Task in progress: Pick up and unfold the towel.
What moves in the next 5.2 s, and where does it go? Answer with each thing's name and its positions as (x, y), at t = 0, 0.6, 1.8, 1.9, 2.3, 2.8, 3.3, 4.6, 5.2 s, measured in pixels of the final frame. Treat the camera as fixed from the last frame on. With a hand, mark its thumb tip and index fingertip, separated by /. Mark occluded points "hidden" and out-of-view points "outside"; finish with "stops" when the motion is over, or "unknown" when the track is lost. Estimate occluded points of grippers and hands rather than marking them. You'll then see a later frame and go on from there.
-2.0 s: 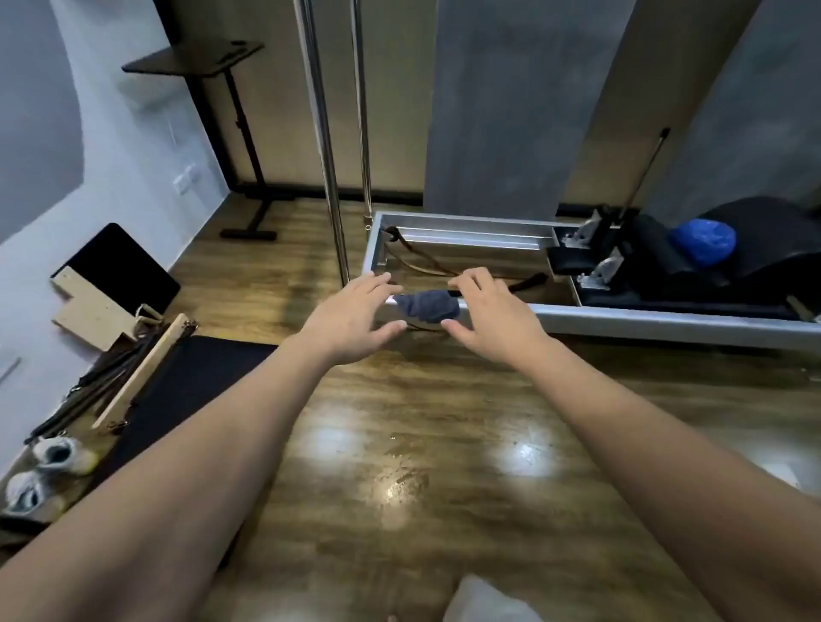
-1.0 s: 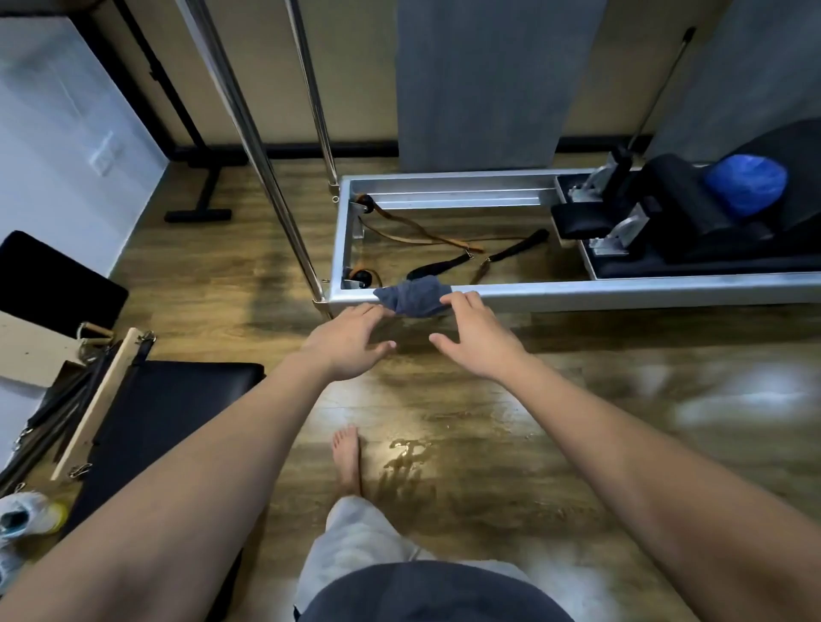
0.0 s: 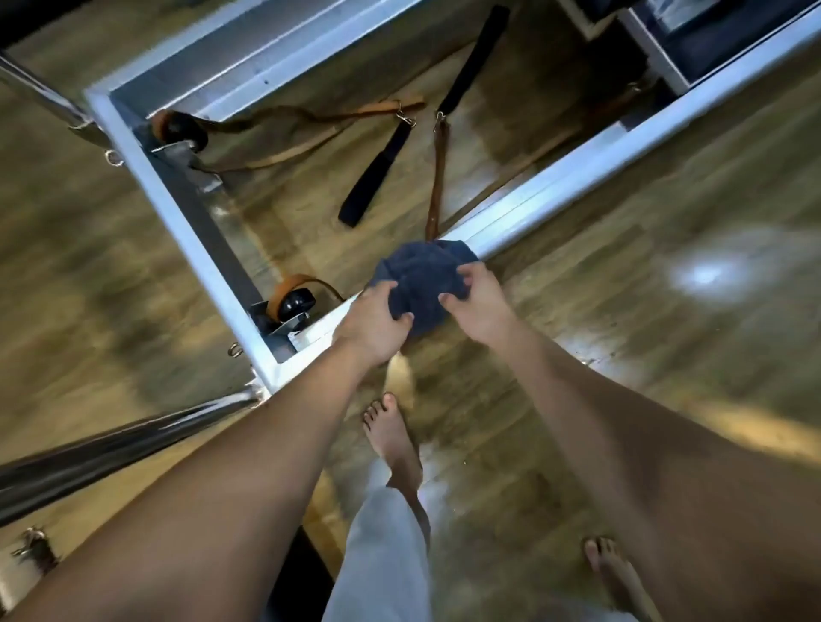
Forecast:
left hand: (408, 312)/(394, 285) (381, 300)/(380, 282) unknown
right hand: (440, 297)/(460, 271) (447, 282)/(449, 289) unknown

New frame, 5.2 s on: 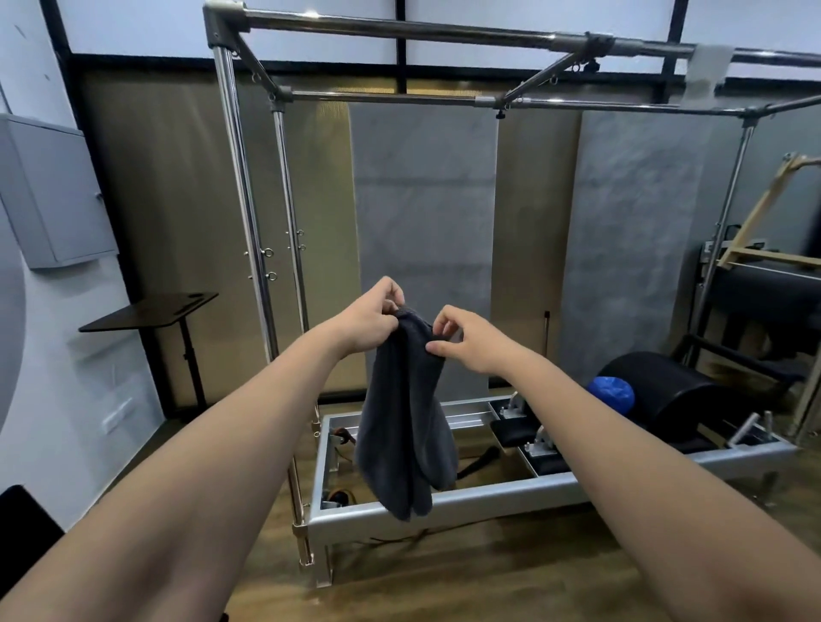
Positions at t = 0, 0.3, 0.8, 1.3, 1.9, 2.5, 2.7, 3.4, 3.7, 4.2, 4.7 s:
dark blue-gray towel: (405, 417) (392, 477) (357, 444) (345, 473) (396, 431) (384, 445) (401, 446) (390, 429) (394, 436) (396, 460) (421, 445)
left hand: (382, 325)/(400, 310) (371, 332)/(395, 322) (351, 341)/(375, 345) (326, 336)/(349, 340) (370, 402)/(361, 405) (338, 349)/(326, 348) (367, 363)/(336, 361) (339, 376)/(321, 359) (342, 329)/(319, 323) (366, 378)/(362, 396) (381, 322)/(400, 335)
right hand: (425, 346)/(438, 339) (419, 352)/(433, 348) (412, 374)/(418, 372) (395, 372)/(401, 374) (426, 279)/(432, 283) (494, 300)/(507, 300) (496, 279)/(509, 284) (522, 292)/(525, 298) (532, 292)/(532, 297) (468, 356)/(471, 353) (406, 354)/(403, 331)

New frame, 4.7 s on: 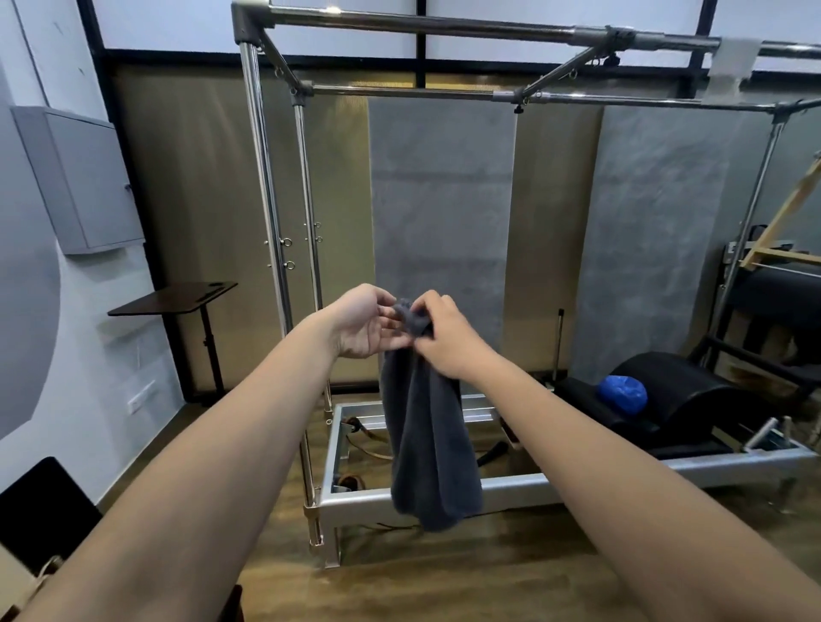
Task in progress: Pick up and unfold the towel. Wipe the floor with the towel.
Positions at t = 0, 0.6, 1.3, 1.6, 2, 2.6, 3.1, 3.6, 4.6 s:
dark blue-gray towel: (428, 423) (427, 389) (446, 511) (455, 520) (431, 517) (394, 516) outside outside outside
left hand: (394, 307)/(412, 320) (408, 311)/(416, 323) (420, 462)/(402, 419) (419, 467)/(409, 441) (412, 454)/(406, 429) (394, 493)/(392, 502) (355, 619)/outside outside outside
right hand: (417, 338)/(415, 316) (469, 309)/(446, 356) (472, 493)/(480, 432) (449, 489)/(457, 459) (429, 499)/(430, 477) (392, 516)/(406, 486) outside/(416, 611) outside outside

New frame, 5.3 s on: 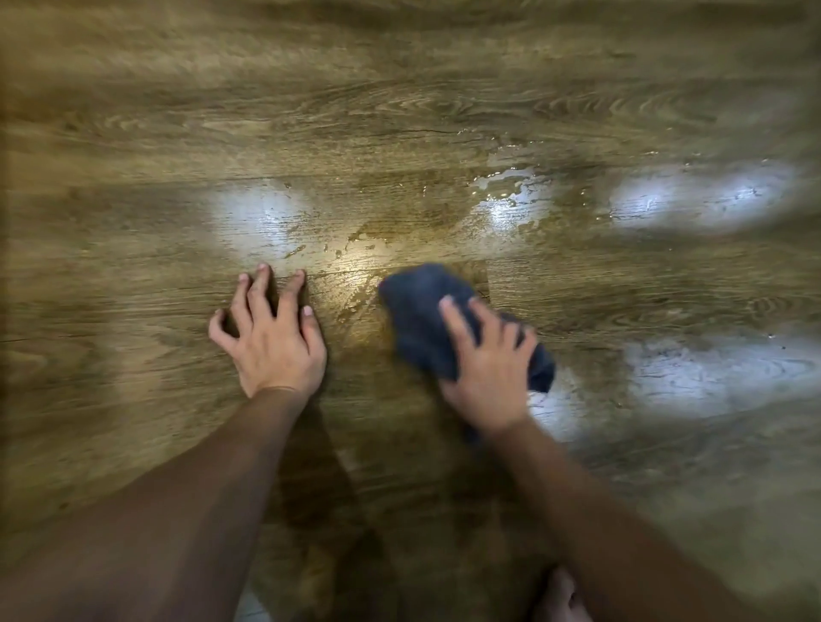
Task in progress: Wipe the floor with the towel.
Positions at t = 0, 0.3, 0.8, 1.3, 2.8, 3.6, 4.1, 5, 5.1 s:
dark blue-gray towel: (455, 336) (512, 267) (420, 375) (457, 291) (313, 407) (318, 376) (350, 212) (407, 301) (405, 254)
left hand: (302, 311)/(294, 278) (305, 312)/(295, 279) (303, 312)/(297, 279) (305, 309)/(297, 277) (207, 238)/(172, 244) (211, 238)/(174, 244) (199, 247)/(169, 242) (294, 248)/(244, 208) (296, 249)/(245, 207)
right hand: (437, 376)/(454, 297) (471, 288)/(519, 233) (404, 406)/(410, 344) (422, 320)/(455, 254) (307, 452)/(280, 388) (309, 426)/(287, 356) (328, 236)/(332, 162) (387, 326)/(402, 263) (384, 277)/(400, 212)

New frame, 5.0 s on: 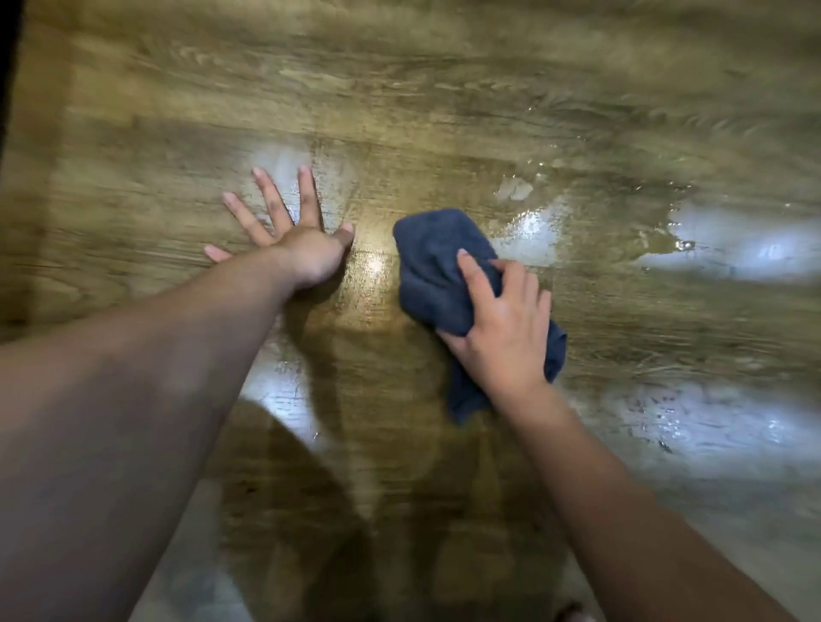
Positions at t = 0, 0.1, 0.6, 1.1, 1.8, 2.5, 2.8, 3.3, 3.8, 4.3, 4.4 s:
dark blue-gray towel: (464, 298) (470, 248) (448, 189) (421, 327) (670, 413) (525, 526) (769, 470) (694, 515) (722, 533) (760, 554) (670, 546)
left hand: (352, 221)/(308, 169) (354, 222)/(309, 169) (345, 213)/(307, 163) (342, 212)/(310, 168) (482, 343)/(471, 294) (514, 382)/(512, 360) (504, 439)/(513, 397) (555, 441)/(531, 407) (543, 493)/(537, 449) (541, 501)/(542, 455) (551, 489)/(540, 452)
right hand: (437, 321)/(467, 256) (443, 269)/(473, 201) (412, 217)/(447, 139) (422, 370)/(396, 285) (645, 437)/(694, 376) (513, 561)/(515, 499) (739, 482)/(815, 446) (644, 514)/(724, 478) (687, 550)/(750, 501) (706, 537)/(802, 528) (614, 554)/(693, 517)

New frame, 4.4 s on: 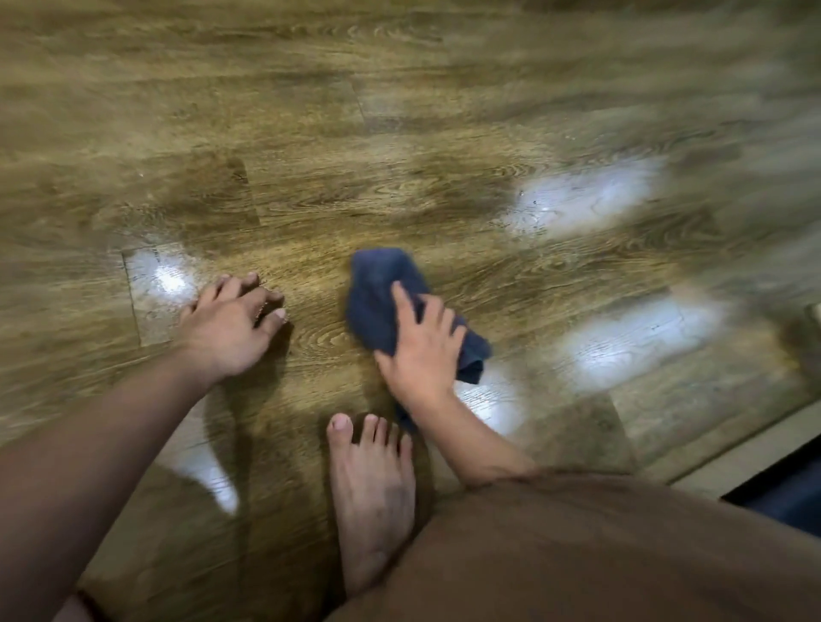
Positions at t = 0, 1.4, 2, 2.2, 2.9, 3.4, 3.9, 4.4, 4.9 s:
dark blue-gray towel: (404, 323) (469, 304) (323, 268) (265, 311) (315, 208) (365, 177) (302, 219) (352, 147) (262, 235)
left hand: (282, 310)/(278, 293) (293, 295)/(297, 277) (249, 210)/(254, 207) (212, 177)/(215, 172) (194, 175)/(183, 172) (187, 217)/(186, 188) (180, 165)/(181, 171) (162, 174)/(171, 174) (168, 150)/(170, 161)
right hand: (374, 356)/(402, 287) (456, 322)/(478, 263) (299, 318)/(308, 238) (266, 350)/(241, 286) (291, 246)/(306, 171) (360, 200)/(376, 135) (284, 260)/(290, 184) (342, 162)/(359, 100) (257, 290)/(239, 210)

